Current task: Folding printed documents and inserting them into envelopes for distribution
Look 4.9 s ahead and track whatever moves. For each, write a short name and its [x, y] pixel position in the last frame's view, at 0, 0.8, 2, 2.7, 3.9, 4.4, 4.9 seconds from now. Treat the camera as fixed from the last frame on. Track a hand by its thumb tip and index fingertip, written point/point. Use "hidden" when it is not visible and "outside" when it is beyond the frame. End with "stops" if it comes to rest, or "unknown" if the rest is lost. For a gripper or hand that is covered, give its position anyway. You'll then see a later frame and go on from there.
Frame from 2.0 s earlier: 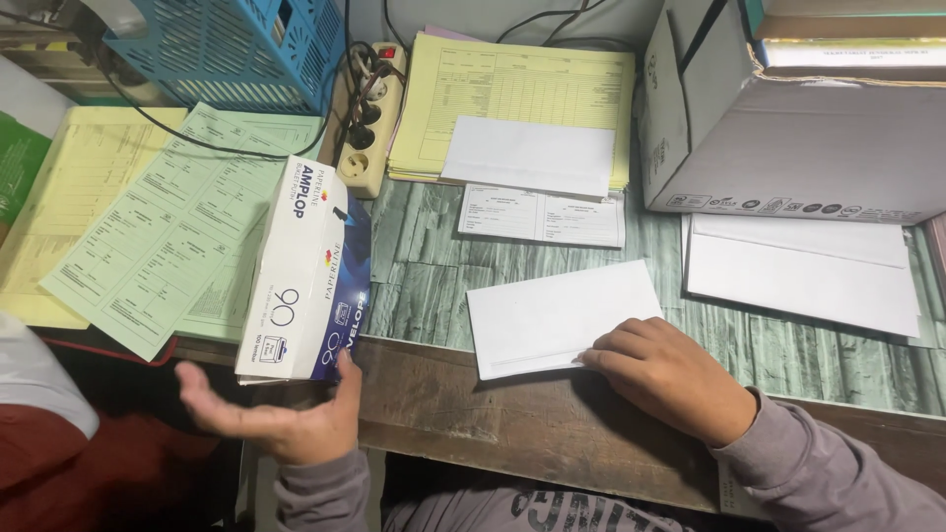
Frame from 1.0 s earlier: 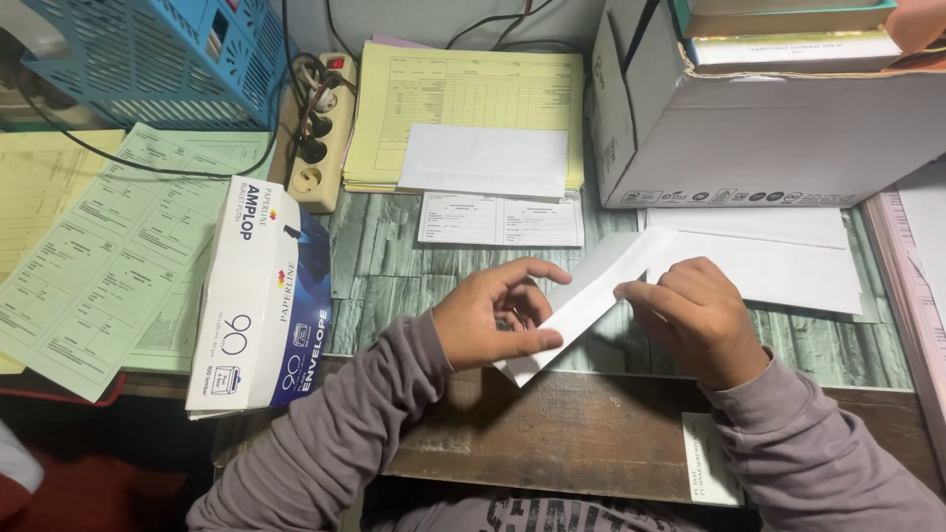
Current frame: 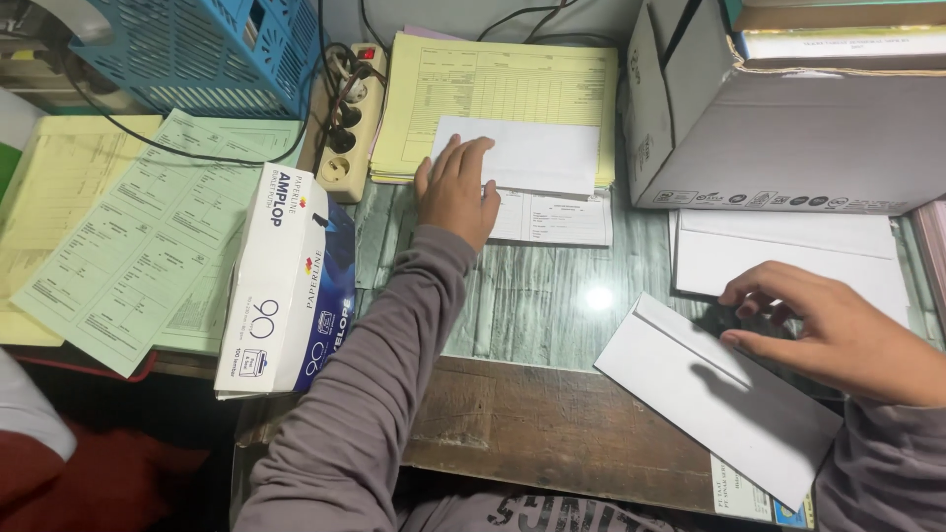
white and blue envelope box: [287, 281] [285, 274] [292, 256] stops
thin stack of white envelopes: [514, 155] [514, 155] [518, 156] [426, 260] [387, 276] stops
white printed form sheet: [531, 217] [531, 217] [531, 217] [531, 217] [531, 217] [535, 223] [540, 254]
left hand: [487, 188]/[491, 155] [320, 344]/[162, 362] [501, 178]/[520, 169] [385, 270]/[412, 262] [471, 319]/[464, 277] [532, 264]/[530, 216] [549, 297]/[529, 246]
right hand: [728, 338]/[723, 314] [691, 374]/[676, 323] [685, 365]/[672, 319] [684, 366]/[672, 318] [685, 379]/[685, 312] [691, 422]/[694, 333] [674, 435]/[678, 308]

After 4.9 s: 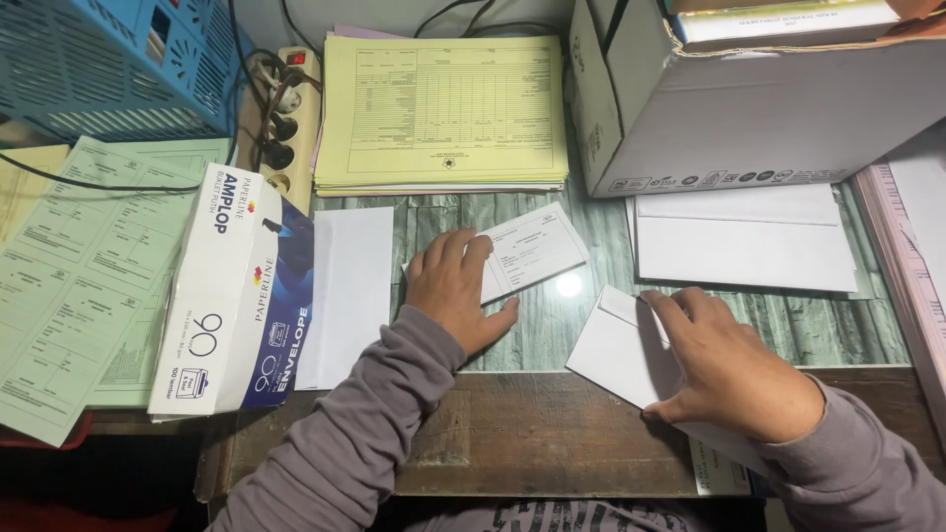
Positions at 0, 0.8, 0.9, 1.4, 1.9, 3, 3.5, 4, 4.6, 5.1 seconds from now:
white envelope: [684, 381] [684, 381] [684, 381] [684, 381] [686, 383] [688, 376] [689, 375] [687, 374] [691, 380] [763, 302]
left hand: [514, 300]/[487, 251] [496, 310]/[488, 237] stops
right hand: [652, 425]/[643, 297] [646, 429]/[627, 298] [650, 425]/[624, 299] [641, 347]/[606, 296] [628, 313]/[598, 302] [615, 299]/[621, 267] [699, 295]/[707, 302] [637, 329]/[646, 291] [677, 322]/[693, 317] [761, 252]/[750, 217]

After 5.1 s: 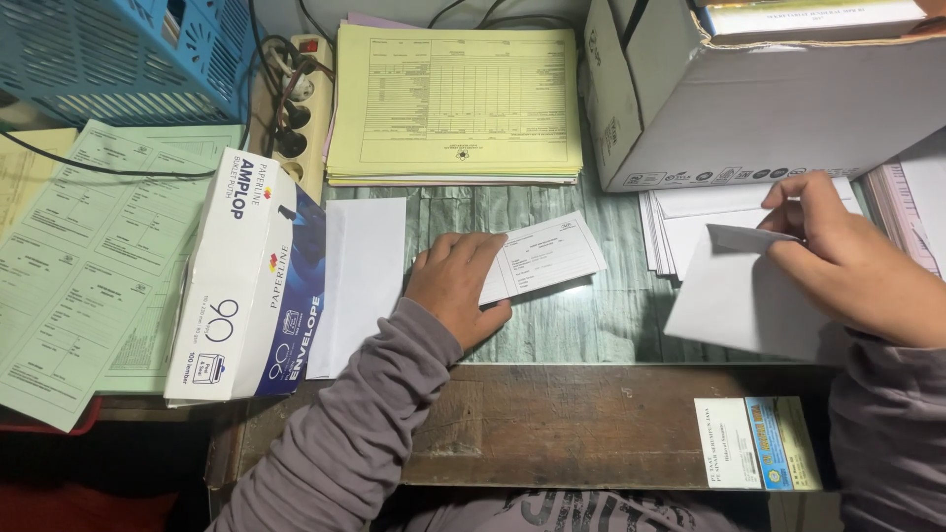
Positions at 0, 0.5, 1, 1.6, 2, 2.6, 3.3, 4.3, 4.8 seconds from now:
white envelope: [783, 296] [764, 239] [763, 251] [765, 243] [774, 239] [774, 235] [811, 185] [767, 225] [767, 225]
white printed form sheet: [514, 263] [515, 262] [519, 264] [513, 216] [514, 212] [521, 223] [522, 223] [562, 270] [579, 274]
left hand: [506, 302]/[503, 238] [506, 303]/[502, 239] [504, 283]/[510, 244] [493, 251]/[499, 234] [494, 250]/[504, 224] [502, 254]/[511, 221] [500, 253]/[510, 217] [547, 311]/[533, 215] [545, 303]/[523, 219]
right hand: [782, 246]/[771, 211] [676, 237]/[709, 183] [658, 292]/[688, 230] [748, 291]/[717, 257] [776, 294]/[751, 270] [771, 287]/[751, 273] [803, 204]/[812, 214] [575, 328]/[576, 248] [607, 282]/[616, 260]

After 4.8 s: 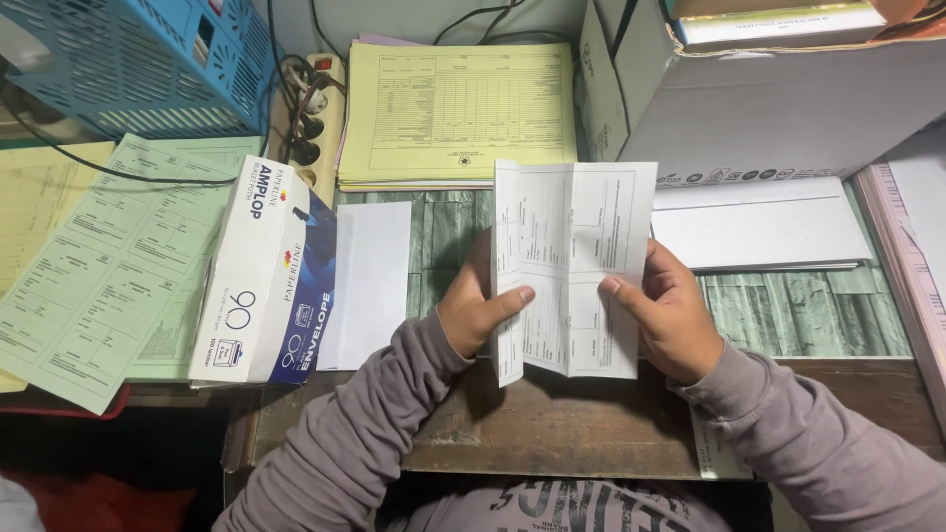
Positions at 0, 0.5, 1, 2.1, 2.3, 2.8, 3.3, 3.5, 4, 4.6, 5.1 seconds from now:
white printed form sheet: [571, 270] [552, 311] [552, 345] [560, 361] [559, 361] [564, 377] [563, 376] [565, 376] [566, 375] [564, 377] [559, 373]
left hand: [538, 298]/[518, 220] [492, 313]/[423, 225] [527, 380]/[558, 351] [550, 428]/[526, 329] [537, 420]/[499, 322] [550, 437]/[530, 319] [544, 410]/[527, 304] [528, 388]/[483, 293] [576, 427]/[566, 355] [522, 434]/[454, 344] [570, 412]/[545, 323]
right hand: [595, 277]/[604, 257] [649, 315]/[672, 241] [642, 376]/[613, 323] [587, 404]/[609, 317] [604, 404]/[637, 315] [597, 419]/[605, 326] [587, 403]/[586, 307] [620, 380]/[640, 296] [579, 420]/[575, 350] [665, 416]/[696, 339] [565, 400]/[579, 323]

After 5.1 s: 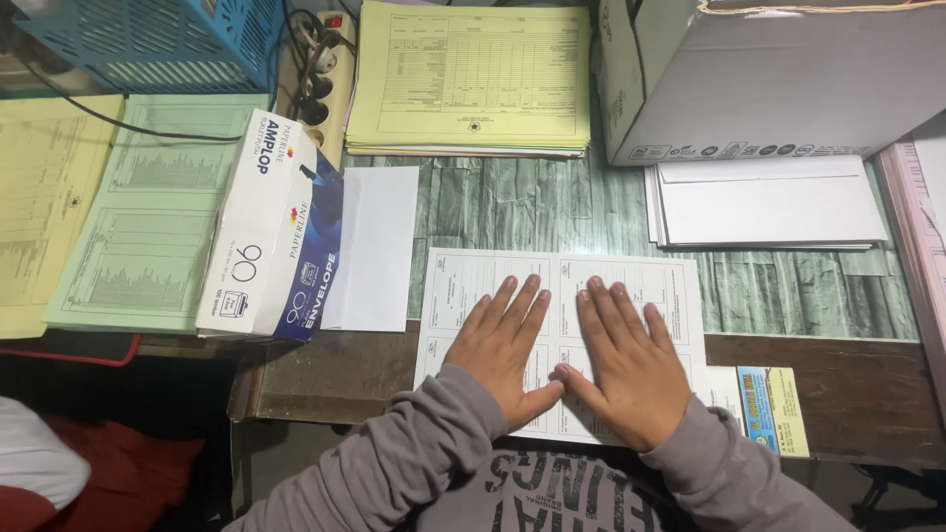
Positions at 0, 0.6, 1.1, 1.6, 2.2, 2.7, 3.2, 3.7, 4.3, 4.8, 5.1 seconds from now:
white printed form sheet: [559, 343] [558, 344] [562, 342] [557, 344] [559, 342] [555, 342] [558, 341] [559, 341] [572, 374] [579, 344] [571, 343]
left hand: [567, 381]/[548, 293] [519, 382]/[478, 296] [516, 384]/[479, 295] [520, 383]/[476, 295] [520, 383]/[478, 294] [532, 372]/[513, 298] [555, 420]/[531, 323] [528, 450]/[498, 327] [418, 380]/[415, 348] [452, 266]/[424, 206] [511, 308]/[494, 249]
right hand: [564, 369]/[582, 294] [665, 342]/[698, 282] [517, 369]/[521, 282] [749, 360]/[742, 312] [568, 399]/[578, 309] [666, 360]/[689, 294] [596, 399]/[618, 316] [663, 417]/[653, 342] [782, 413]/[780, 389] [699, 288]/[719, 239] [667, 309]/[686, 258]

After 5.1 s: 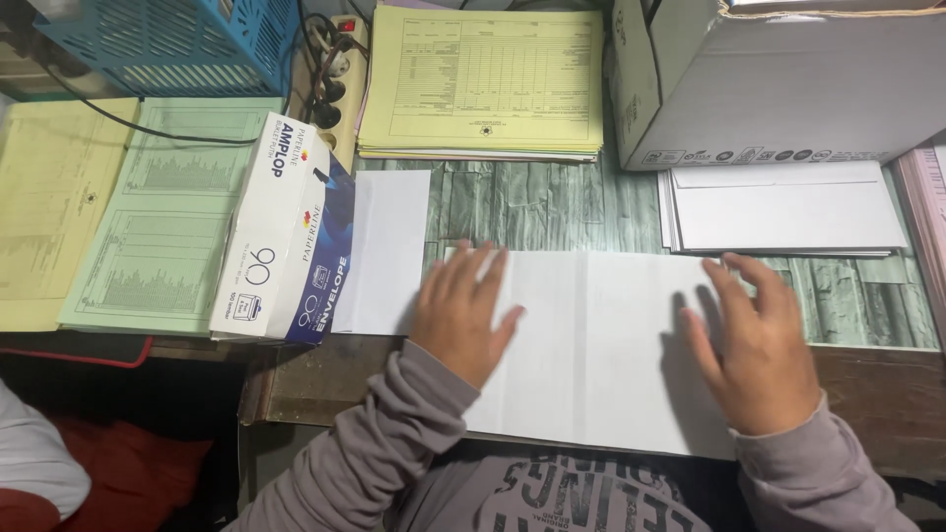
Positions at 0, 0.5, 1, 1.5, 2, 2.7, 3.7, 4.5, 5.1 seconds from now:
white printed form sheet: [584, 347] [573, 347] [567, 349] [573, 353] [574, 375] [594, 262] [558, 305] [560, 294] [550, 292]
left hand: [523, 312]/[505, 252] [561, 393]/[554, 305] [528, 386]/[507, 294] [505, 379]/[472, 300] [428, 446]/[458, 424] [433, 228]/[396, 168] [469, 238]/[460, 187] [528, 386]/[544, 296] [524, 361]/[529, 282]
right hand: [681, 314]/[702, 262] [603, 389]/[613, 306] [704, 347]/[749, 280] [671, 382]/[691, 303] [723, 481]/[678, 418] [772, 256]/[815, 212] [681, 284]/[686, 228] [603, 375]/[598, 288] [590, 312]/[589, 245]

